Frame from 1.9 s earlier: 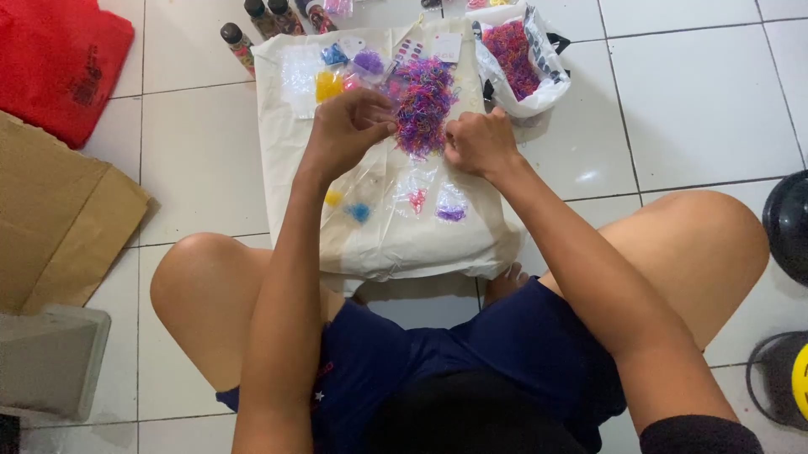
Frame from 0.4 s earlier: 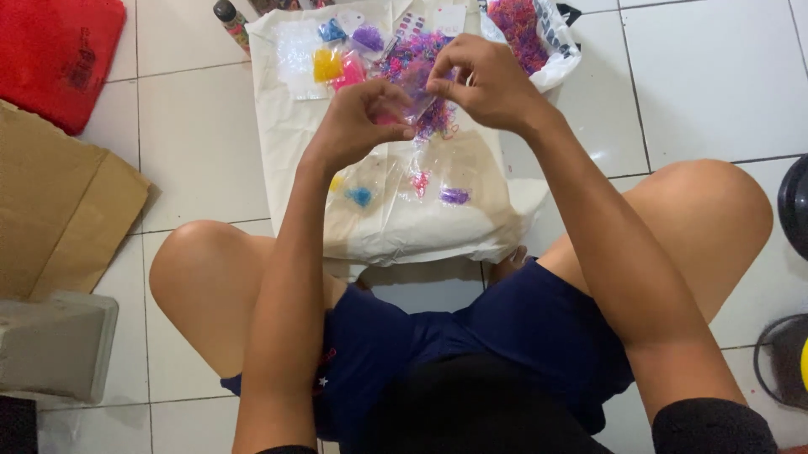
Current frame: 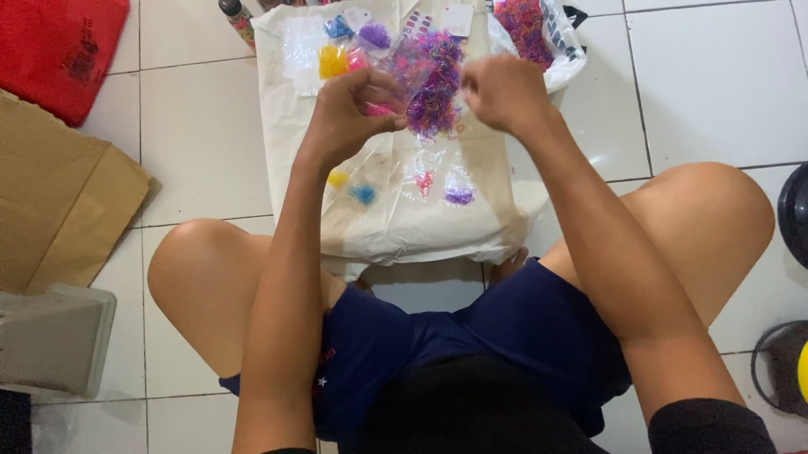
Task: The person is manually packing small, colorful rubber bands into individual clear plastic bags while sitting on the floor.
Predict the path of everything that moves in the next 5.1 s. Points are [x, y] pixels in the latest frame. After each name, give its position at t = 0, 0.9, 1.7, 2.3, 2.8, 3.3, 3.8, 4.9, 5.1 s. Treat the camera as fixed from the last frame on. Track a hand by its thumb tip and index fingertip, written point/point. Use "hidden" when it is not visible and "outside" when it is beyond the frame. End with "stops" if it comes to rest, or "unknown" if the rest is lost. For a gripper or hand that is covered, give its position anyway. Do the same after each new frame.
clear bag of pink rubber bands: [395, 91] [329, 127] [328, 140] stops
clear bag of red rubber bands: [423, 172] [423, 172] [424, 172] [427, 154] [425, 153] stops
left hand: [403, 128]/[397, 92] [335, 143]/[316, 148] [422, 160]/[412, 153] [427, 148]/[421, 133] [426, 144]/[422, 131] [428, 144]/[421, 128] [429, 142]/[423, 127] stops
right hand: [472, 87]/[473, 91] [460, 136]/[462, 133] [456, 146]/[455, 142] [447, 135]/[449, 132] [450, 125]/[453, 123] [449, 123]/[455, 119] [452, 125]/[454, 126] [453, 107]/[451, 118] [455, 143]/[452, 133]

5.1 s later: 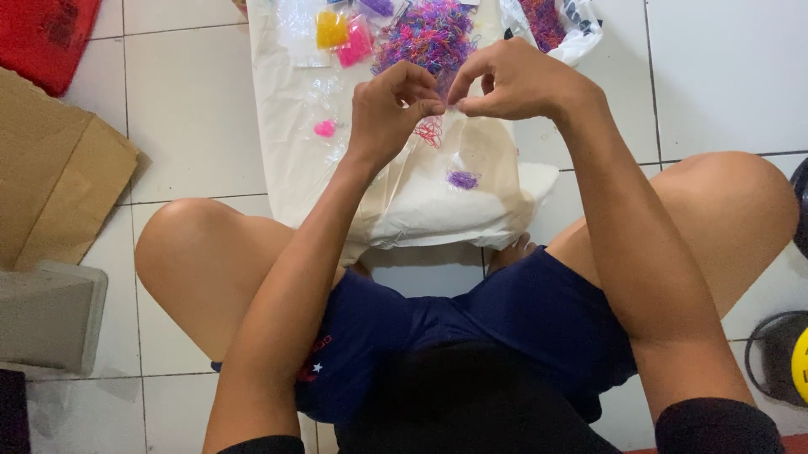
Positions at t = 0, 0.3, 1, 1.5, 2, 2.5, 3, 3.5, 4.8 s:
clear bag of red rubber bands: [432, 120] [439, 110] [416, 129] [420, 137] [421, 133] stops
left hand: [441, 109]/[431, 89] [444, 139]/[447, 95] [421, 140]/[421, 126] [421, 143]/[420, 125] [421, 141]/[421, 120] [422, 142]/[421, 120] [420, 140]/[423, 118] [423, 139]/[429, 118] [426, 123]/[425, 105]
right hand: [465, 116]/[462, 104] [472, 97]/[465, 90] [478, 89]/[467, 81] [477, 81]/[476, 74] [470, 85]/[468, 81] [486, 97]/[476, 95] [477, 93]/[477, 85] [469, 103]/[470, 92] [470, 61]/[465, 58]

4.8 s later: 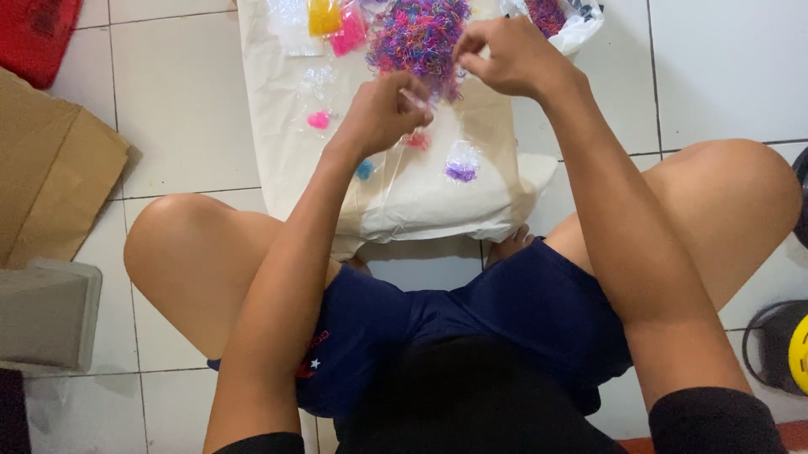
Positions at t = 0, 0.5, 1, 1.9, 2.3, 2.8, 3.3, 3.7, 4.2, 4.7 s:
clear bag of red rubber bands: [420, 126] [432, 140] stops
clear bag of purple rubber bands: [462, 159] [462, 159] [462, 159] [462, 159] [462, 159] [462, 159] [482, 160] [472, 125] [462, 120] [453, 89]
left hand: [424, 121]/[422, 103] [363, 107]/[363, 80] [320, 121]/[312, 103] [453, 160]/[436, 138] [462, 149]/[446, 142] [474, 162]/[459, 139] [469, 152]/[465, 118] [456, 122]/[450, 94] [452, 113]/[443, 92] [449, 110]/[431, 84]
right hand: [467, 59]/[462, 55] [478, 88]/[472, 86] [476, 85]/[469, 81] [498, 124]/[492, 116] [500, 133]/[495, 125] [498, 127]/[504, 118] [491, 139]/[487, 122] [491, 72]/[492, 72] [476, 89]/[475, 85] [479, 64]/[478, 57]

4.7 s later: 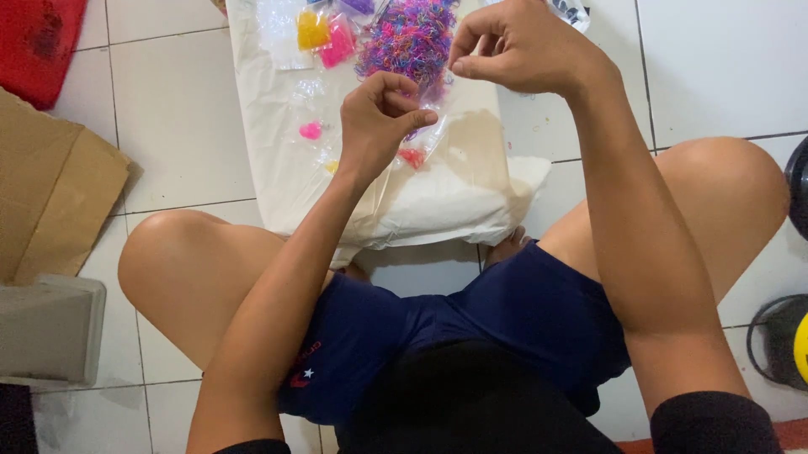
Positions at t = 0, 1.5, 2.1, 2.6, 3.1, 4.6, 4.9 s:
clear bag of purple rubber bands: [423, 98] [427, 86] [428, 100] [426, 99] [422, 79] [438, 146] [433, 149]
left hand: [434, 117]/[415, 92] [438, 123]/[426, 87] [440, 132]/[431, 86] [438, 129]/[429, 80] [421, 109]/[417, 83] [433, 165]/[426, 127] [433, 148]/[429, 128]
right hand: [461, 71]/[460, 64] [455, 72]/[458, 70] [439, 89]/[441, 102] [438, 78]/[443, 97] [462, 9]/[451, 26] [481, 119]/[475, 120] [470, 116]/[467, 114]

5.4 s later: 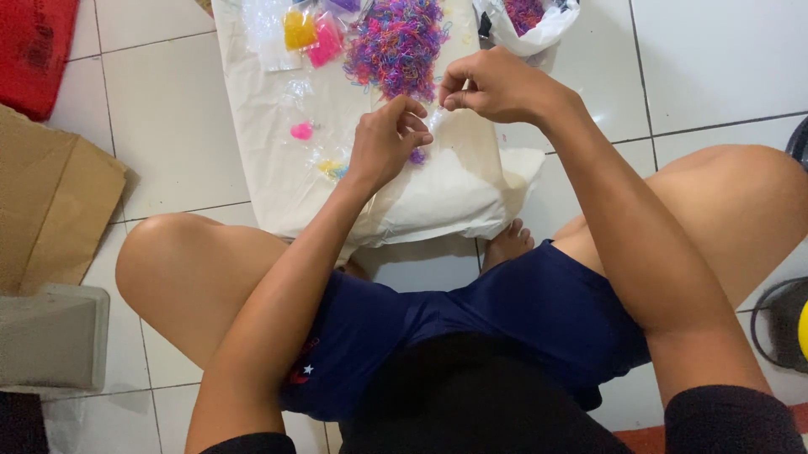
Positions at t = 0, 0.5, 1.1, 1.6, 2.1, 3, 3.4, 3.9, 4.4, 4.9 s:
clear bag of red rubber bands: hidden hidden hidden hidden hidden [401, 132] [384, 88] [374, 85] [380, 93] [391, 144]
clear bag of purple rubber bands: [423, 137] [422, 139] [423, 138] [423, 139] [432, 145] [444, 155] stops
left hand: [423, 139]/[422, 116] [422, 142]/[422, 119] [421, 143]/[419, 118] [421, 144]/[419, 118] [425, 145]/[412, 120] [405, 125]/[393, 111] [383, 89]/[368, 79] [374, 89]/[360, 74] [380, 94]/[365, 78] [310, 84]/[295, 60]
right hand: [450, 105]/[449, 102] [443, 100]/[439, 99] [445, 98]/[439, 97] [442, 103]/[440, 106] [456, 110]/[457, 111] [452, 93]/[447, 92] [453, 88]/[452, 90] [431, 78]/[427, 72] [436, 70]/[434, 71] [433, 87]/[430, 78]

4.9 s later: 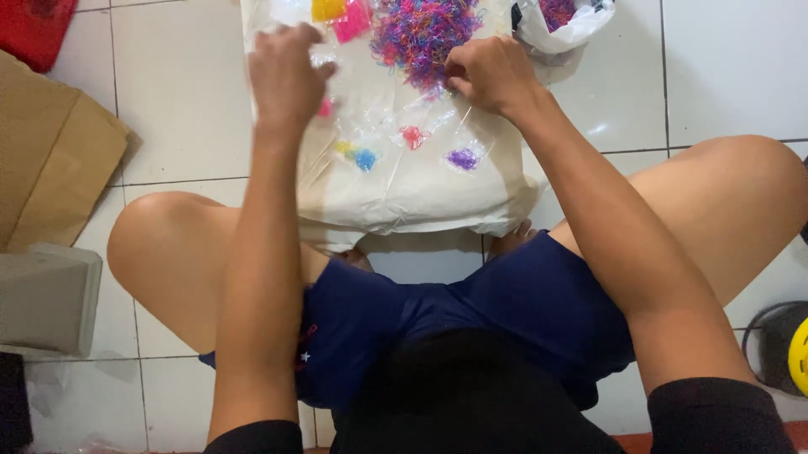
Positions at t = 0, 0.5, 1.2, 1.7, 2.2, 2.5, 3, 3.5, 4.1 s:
clear bag of yellow rubber bands: hidden [341, 144] [312, 92] [344, 92] [394, 92] [395, 89] [396, 89] [413, 88] [426, 101]
left hand: [328, 67]/[315, 40] [346, 130]/[337, 114] [296, 75]/[294, 72] [334, 74]/[329, 63] [384, 78]/[381, 65] [386, 79]/[385, 65] [390, 79]/[389, 63] [401, 74]/[397, 57] [426, 121]/[432, 84]
right hand: [454, 79]/[452, 69] [453, 78]/[455, 75] [452, 71]/[452, 71] [448, 70]/[449, 68] [424, 51]/[425, 45] [423, 67]/[431, 60] [428, 74]/[434, 70] [421, 70]/[427, 69] [424, 70]/[436, 72]

